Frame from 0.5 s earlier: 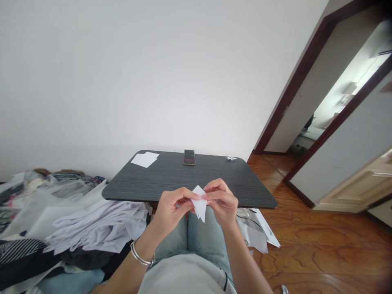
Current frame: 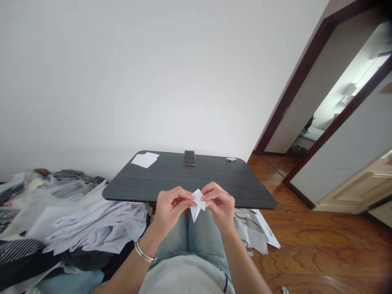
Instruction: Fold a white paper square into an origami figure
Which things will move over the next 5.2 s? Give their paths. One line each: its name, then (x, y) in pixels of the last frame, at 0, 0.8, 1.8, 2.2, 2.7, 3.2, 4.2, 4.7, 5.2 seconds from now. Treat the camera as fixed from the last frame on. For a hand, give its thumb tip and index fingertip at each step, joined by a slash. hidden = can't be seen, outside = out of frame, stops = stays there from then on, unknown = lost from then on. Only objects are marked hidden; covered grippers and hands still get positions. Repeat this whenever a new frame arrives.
partly folded white origami paper: (197, 203) (197, 198) (194, 195) stops
left hand: (197, 200)/(195, 202) (198, 191)/(195, 196) (196, 190)/(192, 188) (199, 193)/(194, 186) (197, 192)/(195, 189) (194, 194)/(190, 197) (196, 192)/(193, 191) (197, 191)/(193, 186) (199, 193)/(197, 188)
right hand: (203, 201)/(201, 202) (199, 193)/(202, 195) (200, 191)/(199, 196) (199, 188)/(199, 192) (196, 193)/(196, 192) (200, 194)/(199, 194) (198, 190)/(199, 192) (197, 190)/(201, 184) (202, 184)/(203, 191)

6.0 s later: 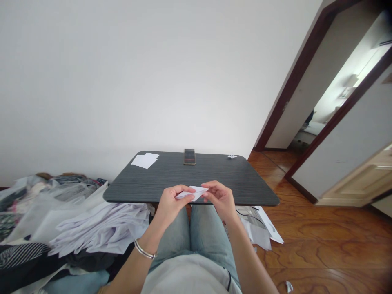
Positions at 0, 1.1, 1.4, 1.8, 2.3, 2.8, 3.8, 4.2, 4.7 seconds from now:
left hand: (196, 196)/(195, 193) (195, 197)/(194, 194) (196, 197)/(195, 196) (195, 197)/(194, 194) (196, 196)/(196, 188) (195, 196)/(197, 187) (192, 196)/(193, 182) (194, 196)/(193, 182) (193, 195)/(194, 199)
right hand: (203, 192)/(202, 186) (211, 186)/(205, 186) (203, 189)/(204, 201) (208, 187)/(204, 195) (203, 192)/(202, 199) (202, 191)/(202, 191) (203, 188)/(203, 199) (202, 189)/(203, 199) (205, 196)/(202, 202)

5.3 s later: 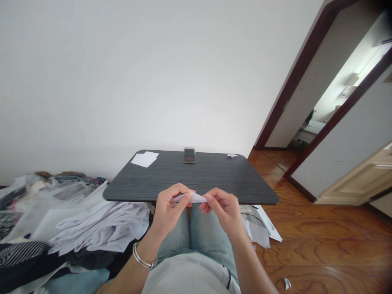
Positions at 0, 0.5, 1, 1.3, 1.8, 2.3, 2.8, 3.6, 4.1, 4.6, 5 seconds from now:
left hand: (192, 194)/(194, 199) (197, 194)/(195, 200) (195, 192)/(193, 198) (192, 188)/(191, 193) (192, 188)/(191, 193) (191, 187)/(190, 192) (191, 188)/(190, 192) (199, 196)/(198, 193) (198, 195)/(196, 193) (199, 195)/(197, 193) (199, 197)/(199, 189)
right hand: (204, 196)/(202, 203) (199, 196)/(203, 203) (198, 196)/(200, 200) (203, 188)/(201, 197) (201, 191)/(202, 198) (205, 188)/(202, 193) (201, 190)/(200, 200) (207, 186)/(206, 196) (205, 191)/(203, 191) (206, 191)/(204, 193) (201, 194)/(202, 197)

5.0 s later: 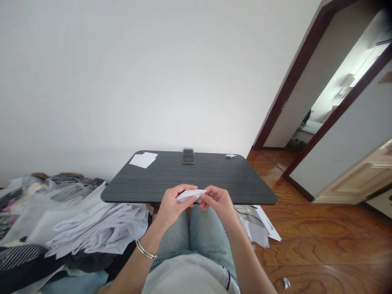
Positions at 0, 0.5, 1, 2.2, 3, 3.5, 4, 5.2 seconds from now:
right hand: (199, 194)/(201, 198) (203, 191)/(204, 200) (204, 190)/(202, 199) (204, 187)/(205, 202) (206, 190)/(203, 193) (207, 193)/(204, 196) (207, 193)/(205, 199) (207, 186)/(205, 194)

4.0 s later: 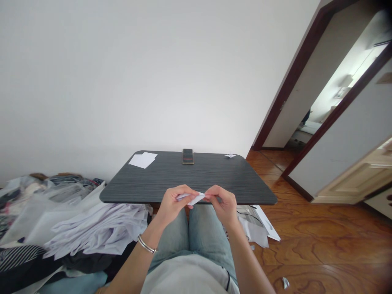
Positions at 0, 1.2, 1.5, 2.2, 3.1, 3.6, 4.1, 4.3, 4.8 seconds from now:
left hand: (197, 196)/(200, 196) (194, 193)/(199, 194) (194, 193)/(199, 194) (193, 193)/(199, 194) (193, 193)/(200, 194) (193, 192)/(199, 193) (194, 193)/(198, 194) (196, 195)/(198, 195) (197, 193)/(193, 179)

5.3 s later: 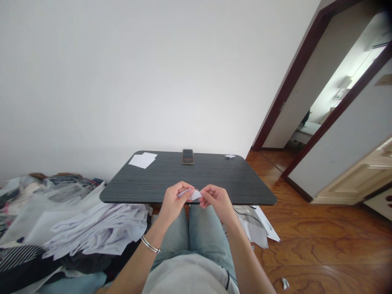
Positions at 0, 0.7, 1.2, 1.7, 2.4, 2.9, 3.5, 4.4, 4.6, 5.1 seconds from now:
right hand: (200, 190)/(201, 195) (198, 194)/(199, 199) (198, 191)/(198, 198) (197, 192)/(197, 198) (201, 189)/(202, 195) (207, 187)/(205, 189) (204, 190)/(204, 194) (206, 188)/(206, 195) (206, 186)/(205, 197) (203, 188)/(205, 200)

